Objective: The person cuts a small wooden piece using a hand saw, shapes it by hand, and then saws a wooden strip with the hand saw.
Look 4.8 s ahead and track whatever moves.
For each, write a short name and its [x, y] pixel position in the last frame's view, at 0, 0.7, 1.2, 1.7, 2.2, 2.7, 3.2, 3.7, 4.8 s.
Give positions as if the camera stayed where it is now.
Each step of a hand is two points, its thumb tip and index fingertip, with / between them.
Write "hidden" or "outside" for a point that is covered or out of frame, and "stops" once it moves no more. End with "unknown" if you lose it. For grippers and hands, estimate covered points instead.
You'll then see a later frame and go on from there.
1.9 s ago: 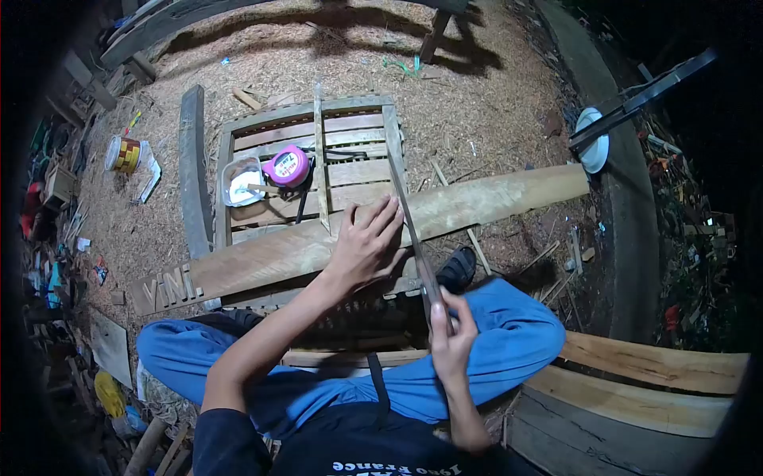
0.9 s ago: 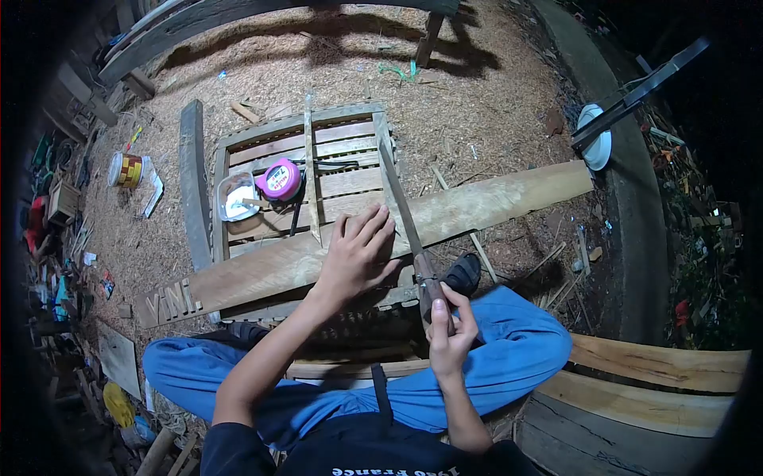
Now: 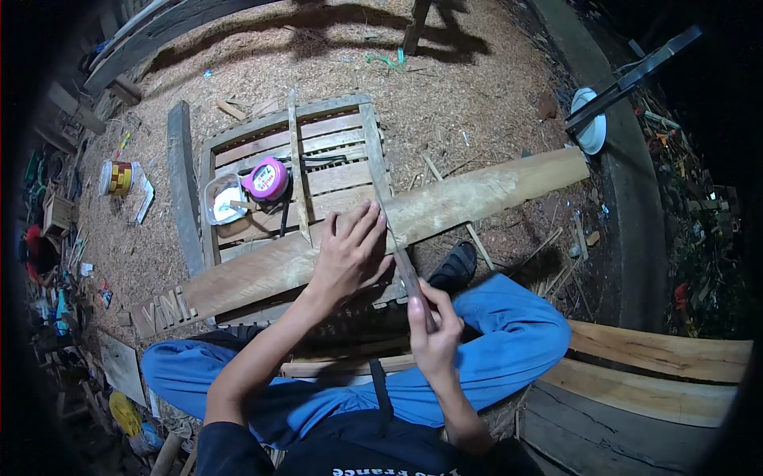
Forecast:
hand saw with brown handle: [395, 242] [397, 248] [432, 225] [421, 214] [429, 202] [377, 210] [375, 202] stops
small pointed wooden piece: hidden hidden hidden hidden hidden [332, 245] [336, 264] [385, 257] [397, 260]
left hand: [386, 258]/[382, 217] [387, 259]/[381, 216] [372, 236]/[379, 213] [345, 236]/[346, 221] [331, 243]/[334, 227] [326, 263]/[319, 250] [319, 281]/[310, 266] [366, 264]/[366, 253] [381, 270]/[378, 253]
right hand: [415, 299]/[419, 281] [416, 313]/[422, 295] [448, 290]/[452, 272] [436, 276]/[443, 257] [440, 270]/[451, 248] [372, 270]/[382, 246] [369, 253]/[373, 232] [405, 260]/[388, 248] [414, 257]/[404, 251]

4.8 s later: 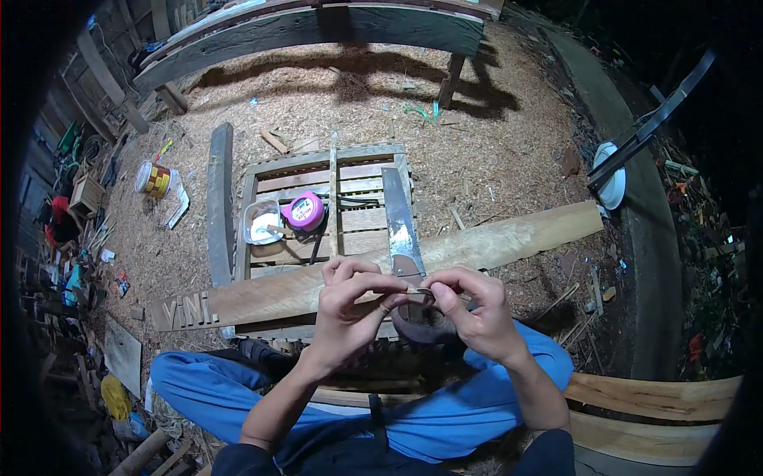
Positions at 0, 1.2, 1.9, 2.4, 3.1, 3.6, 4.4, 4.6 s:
small pointed wooden piece: [417, 290] [404, 308] [390, 286] [399, 290] [402, 287] [403, 282] stops
left hand: [402, 299]/[401, 283] [392, 312]/[396, 304] [397, 297]/[390, 277] [398, 287]/[401, 261] [394, 306]/[393, 259] [400, 295]/[407, 268] [393, 292]/[397, 284] [394, 293]/[398, 287]
right hand: [432, 289]/[424, 285] [408, 317]/[406, 300] [416, 307]/[411, 290] [418, 306]/[414, 296] [412, 288]/[409, 284] [410, 288]/[411, 279] stops

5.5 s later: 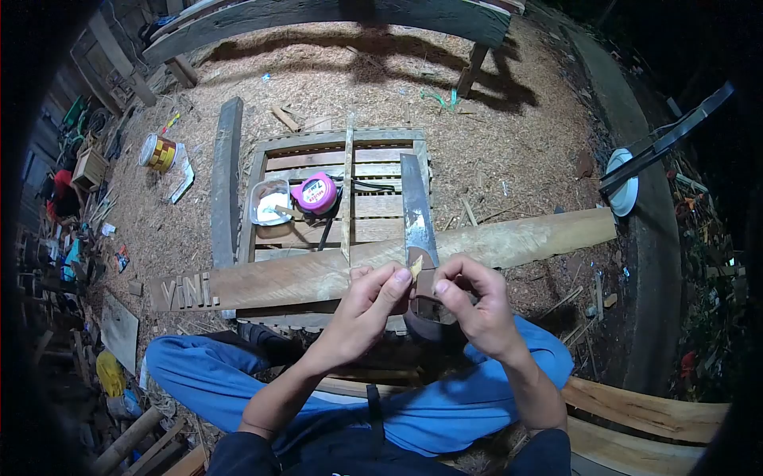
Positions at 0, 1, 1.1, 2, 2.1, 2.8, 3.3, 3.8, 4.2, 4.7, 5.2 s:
hand saw with brown handle: [418, 236] [418, 236] [418, 236] [418, 236] [418, 236] [421, 239] [482, 235] [474, 255] [463, 262] [460, 262] [451, 239]
small pointed wooden piece: [414, 270] [408, 279] [409, 279] [406, 282] [404, 279] [383, 253] hidden hidden hidden hidden hidden
left hand: [406, 273]/[410, 295] [399, 277]/[406, 273] [401, 274]/[408, 270] [397, 269]/[406, 262] [397, 267]/[402, 262] [381, 259]/[380, 252] [433, 273]/[443, 250] [430, 290]/[449, 274] [425, 285]/[439, 265] [441, 277]/[440, 260] [418, 255]/[430, 239]
right hand: [432, 284]/[434, 283] [437, 286]/[436, 279] [434, 291]/[430, 286] [426, 291]/[420, 296] [423, 295]/[418, 294] [417, 326]/[430, 286] [481, 309]/[498, 291] [469, 325]/[490, 308] [475, 335]/[478, 310] [464, 322]/[472, 305] [478, 287]/[482, 271]

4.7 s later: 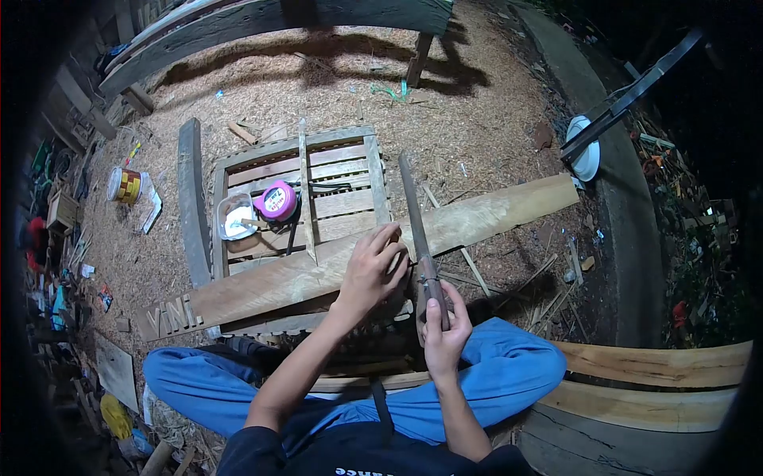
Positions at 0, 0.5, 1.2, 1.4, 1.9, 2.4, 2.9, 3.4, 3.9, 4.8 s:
hand saw with brown handle: [421, 245] [407, 223] [396, 206] [398, 209] [395, 211] [400, 215] [402, 220] [409, 223] [409, 225] [396, 210]
left hand: [405, 262]/[401, 247] [380, 245]/[388, 228] [384, 238]/[388, 224] stops
right hand: [433, 302]/[439, 285] [440, 266]/[443, 251] [437, 240]/[435, 231] [441, 238]/[438, 228] [439, 242]/[434, 233] [441, 251]/[436, 243] [448, 263]/[446, 254] [451, 259]/[447, 248] [453, 260]/[451, 249] [437, 242]/[434, 235]

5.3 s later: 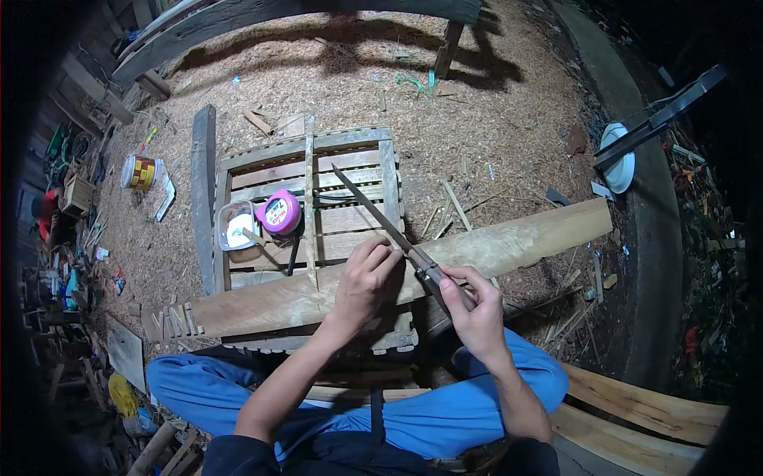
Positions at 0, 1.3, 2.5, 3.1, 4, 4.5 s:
hand saw with brown handle: [402, 242] [406, 243] [417, 247] [411, 249] [408, 247] [423, 253]
right hand: [443, 282]/[442, 269] [449, 283]/[447, 271] [461, 290]/[459, 277] [455, 290]/[448, 281] [450, 288]/[446, 277] [469, 307]/[466, 293]

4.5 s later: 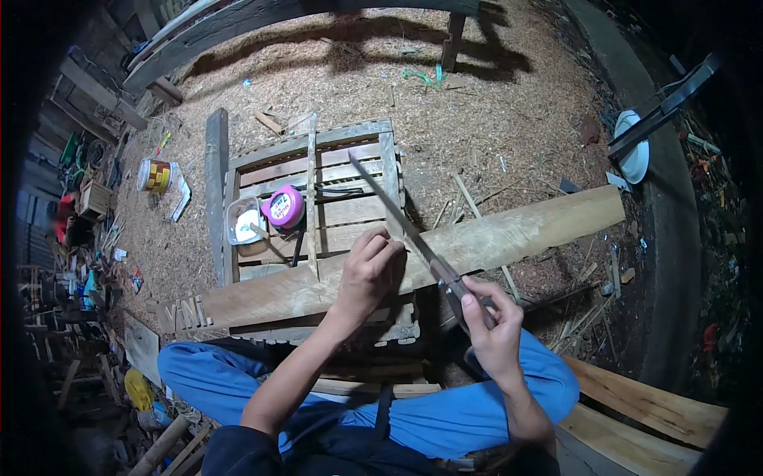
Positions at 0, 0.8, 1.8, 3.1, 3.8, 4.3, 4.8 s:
hand saw with brown handle: [418, 242] [405, 242] [377, 230] [387, 224] stops
small pointed wooden piece: hidden hidden [339, 275] [427, 269] [413, 283] [410, 287] [413, 294]
left hand: [393, 258]/[401, 246] [396, 256]/[400, 245] [334, 284]/[321, 254] [409, 279]/[409, 253] [401, 297]/[402, 291] [388, 312]/[392, 298] [399, 307]/[406, 295]
right hand: [465, 297]/[463, 282] [441, 283]/[440, 271] [388, 292]/[390, 266] [440, 274]/[443, 263] [416, 292]/[427, 280] [427, 291]/[437, 286] [425, 300]/[430, 283]

